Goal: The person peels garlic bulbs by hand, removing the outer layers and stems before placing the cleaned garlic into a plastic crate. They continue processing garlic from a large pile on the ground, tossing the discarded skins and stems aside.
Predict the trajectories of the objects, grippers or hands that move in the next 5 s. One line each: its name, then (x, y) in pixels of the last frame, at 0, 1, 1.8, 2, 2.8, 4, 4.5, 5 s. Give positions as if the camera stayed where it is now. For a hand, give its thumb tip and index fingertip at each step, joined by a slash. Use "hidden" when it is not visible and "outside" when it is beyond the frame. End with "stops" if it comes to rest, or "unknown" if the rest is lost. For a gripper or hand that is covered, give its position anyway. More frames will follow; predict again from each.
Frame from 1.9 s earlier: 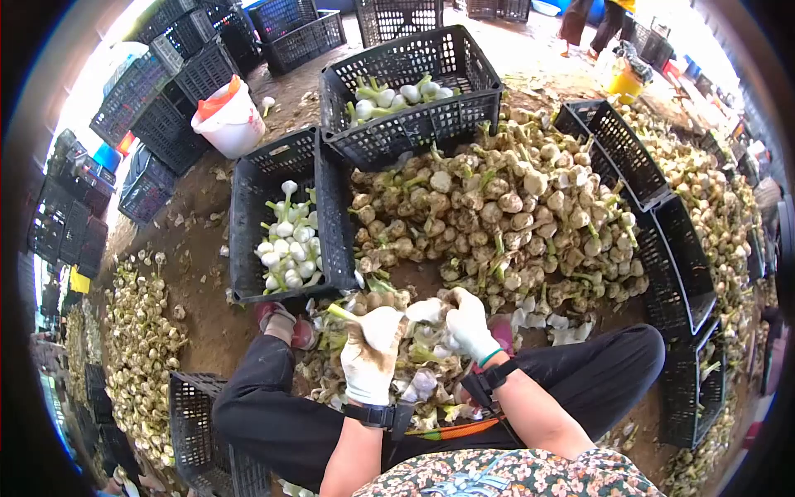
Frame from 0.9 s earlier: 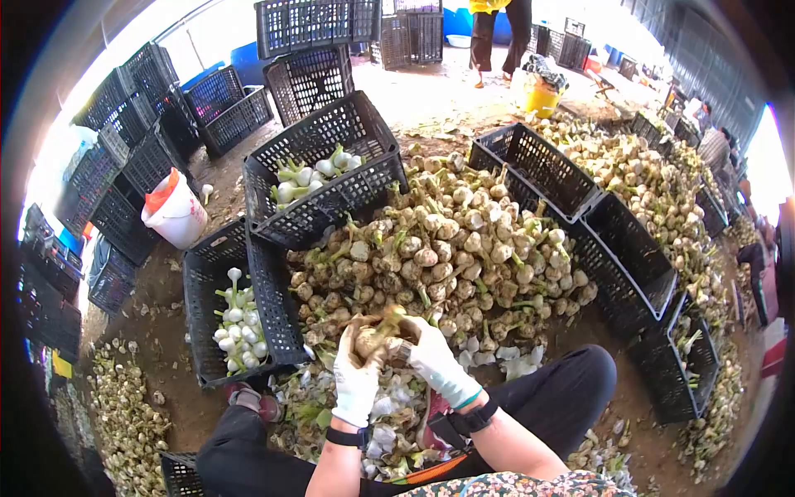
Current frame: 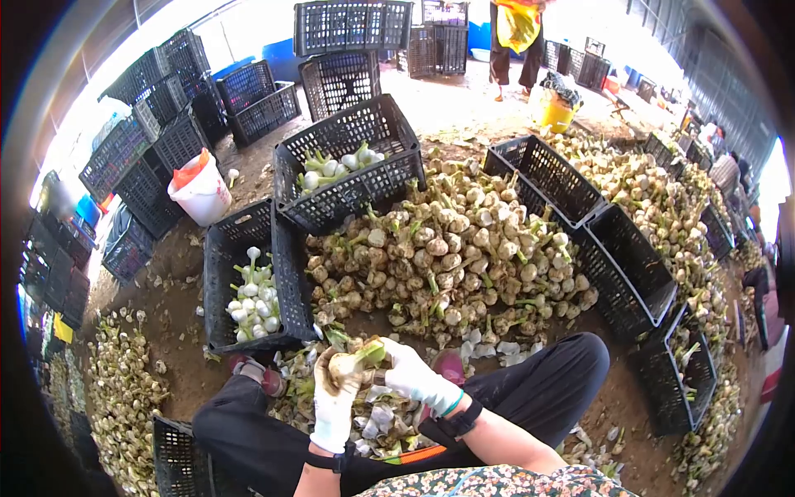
garlic bulb with stem: (344, 367) (336, 382) (328, 375) (322, 374) hidden hidden hidden hidden
garlic bulb with stem: hidden hidden hidden hidden (400, 248) (346, 369) (350, 375) (321, 391)
left hand: (346, 367)/(337, 348) (358, 394)/(327, 352) (318, 376)/(314, 362) (297, 372)/(308, 361) (310, 328)/(316, 319) (349, 378)/(337, 349) (331, 368)/(347, 361) (321, 403)/(313, 364)
right hand: (381, 375)/(359, 350) (354, 375)/(346, 363) (357, 359)/(358, 350) (377, 351)/(377, 344) (397, 253)/(398, 243) (375, 368)/(358, 339) (369, 373)/(360, 365) (406, 323)/(399, 317)

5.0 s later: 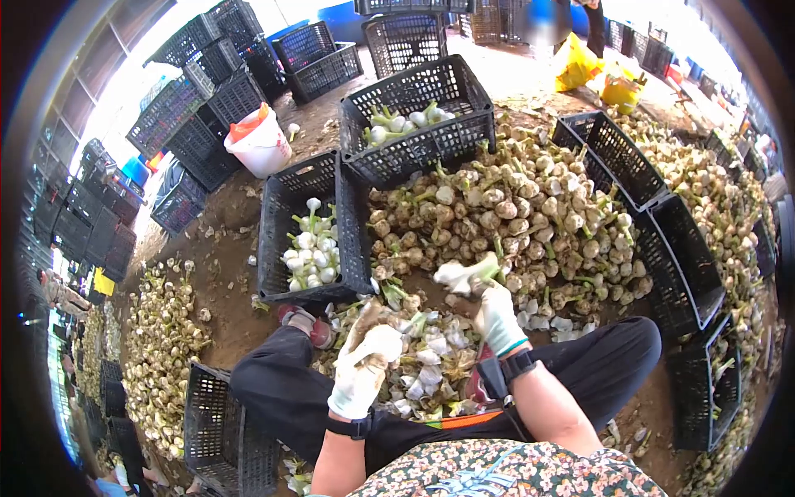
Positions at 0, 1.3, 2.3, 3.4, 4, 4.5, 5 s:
garlic bulb with stem: (383, 342) (383, 345) (383, 330) (393, 315) (338, 247) hidden hidden
garlic bulb with stem: hidden hidden hidden hidden (478, 261) (494, 219) (489, 281)
left hand: (381, 355)/(377, 313) (406, 361)/(375, 305) (391, 340)/(378, 319) (378, 322)/(381, 306) (316, 267)/(334, 248) (428, 252)/(445, 249) (505, 303)/(491, 258)
right hand: (472, 281)/(465, 275) (422, 345)/(406, 333) (416, 326)/(407, 309) (408, 319)/(411, 309) (464, 272)/(469, 259) (496, 231)/(504, 217) (490, 271)/(489, 273)

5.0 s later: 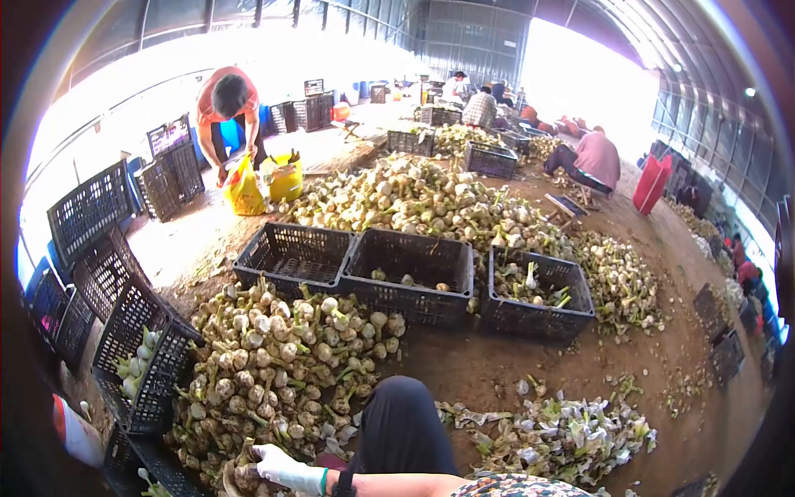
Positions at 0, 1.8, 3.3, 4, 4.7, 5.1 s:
garlic bulb with stem: (246, 475) outside hidden outside outside outside
left hand: (266, 481)/(231, 462) outside outside outside outside outside
right hand: (239, 470)/(247, 465) outside outside/(254, 496) outside outside outside

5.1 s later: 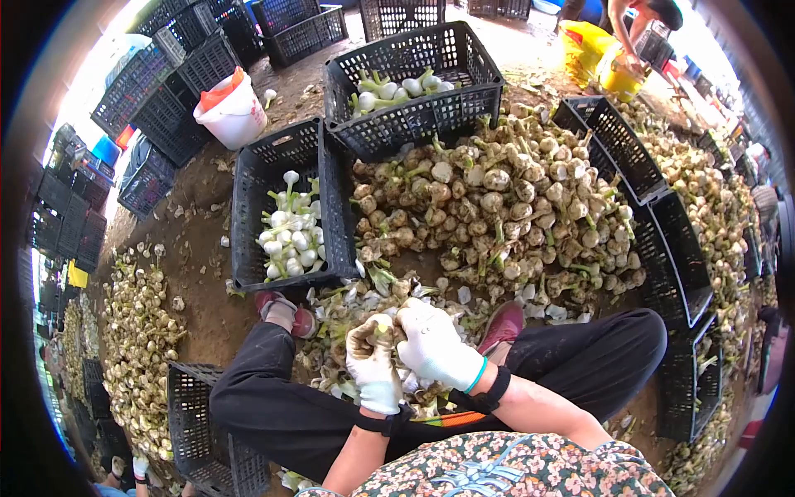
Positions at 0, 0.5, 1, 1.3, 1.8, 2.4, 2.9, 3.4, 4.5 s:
garlic bulb with stem: hidden hidden hidden hidden (517, 225) (429, 284) (411, 307) (404, 314) (398, 334)
left hand: (386, 329)/(371, 323) (365, 330)/(374, 317) (369, 321)/(372, 308) (352, 323)/(365, 305) (315, 273)/(337, 252) (439, 301)/(418, 265) (433, 330)/(399, 295) (400, 326)/(405, 305) (416, 349)/(395, 309)
right hand: (405, 337)/(403, 327) (426, 315)/(427, 305) (403, 326)/(405, 314) (431, 305)/(429, 290) (500, 238)/(507, 228) (475, 266)/(467, 248) (428, 308)/(420, 295) (439, 323)/(430, 301) (430, 340)/(426, 326)

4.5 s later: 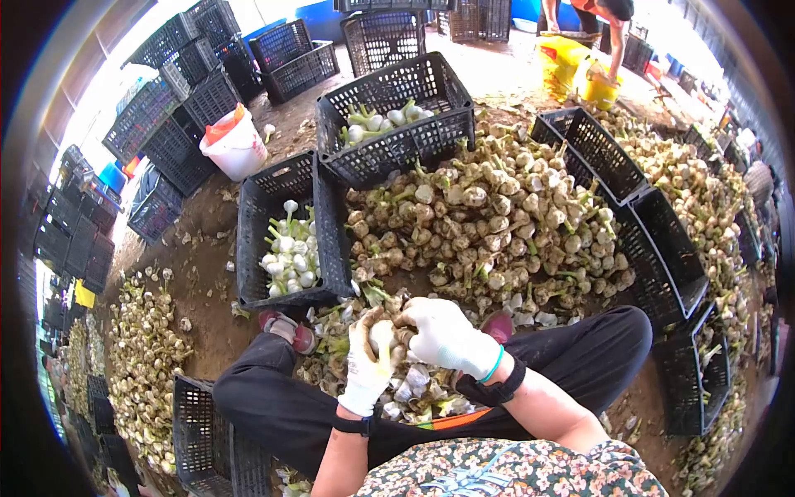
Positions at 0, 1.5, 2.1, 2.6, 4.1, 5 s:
garlic bulb with stem: (383, 335) (392, 330) (273, 267) (268, 276) stops
garlic bulb with stem: hidden hidden (496, 279) (438, 298) (408, 314) (411, 331)
left hand: (396, 345)/(376, 309) (376, 319)/(381, 307) (292, 275)/(315, 255) (420, 300)/(432, 298) (412, 323)/(400, 295) (417, 341)/(411, 309)
right hand: (406, 335)/(402, 323) (414, 305)/(420, 302) (485, 290)/(490, 279) (445, 307)/(449, 286) (427, 316)/(423, 301) (452, 291)/(448, 284)

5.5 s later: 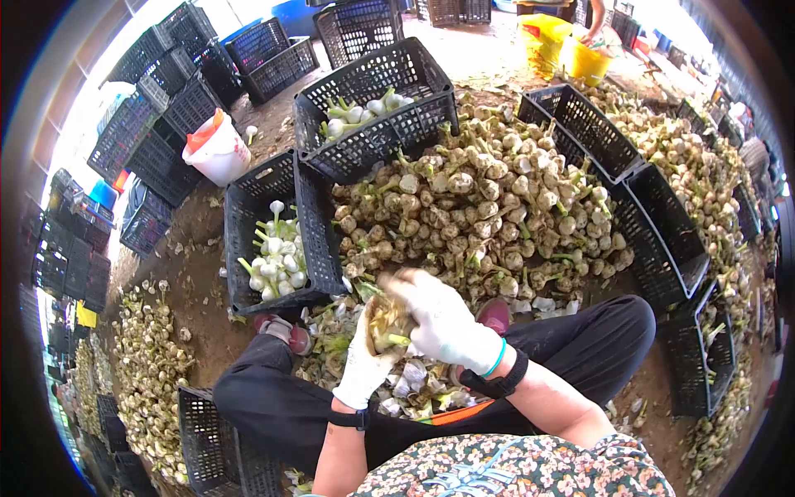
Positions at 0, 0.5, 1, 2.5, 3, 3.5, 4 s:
garlic bulb with stem: (386, 335) (380, 342) (374, 325) (331, 279) hidden hidden hidden
garlic bulb with stem: hidden hidden hidden (480, 284) (426, 296) (403, 312) (396, 310)
left hand: (402, 349)/(376, 299) (396, 357)/(366, 298) (383, 326)/(368, 316) (299, 296)/(323, 273) (431, 313)/(408, 284) (420, 326)/(394, 298) (408, 321)/(385, 292)
right hand: (406, 319)/(389, 283) (395, 340)/(395, 326) (399, 323)/(397, 308) (470, 291)/(480, 285) (457, 269)/(454, 269) (406, 307)/(403, 295) (424, 312)/(409, 294)

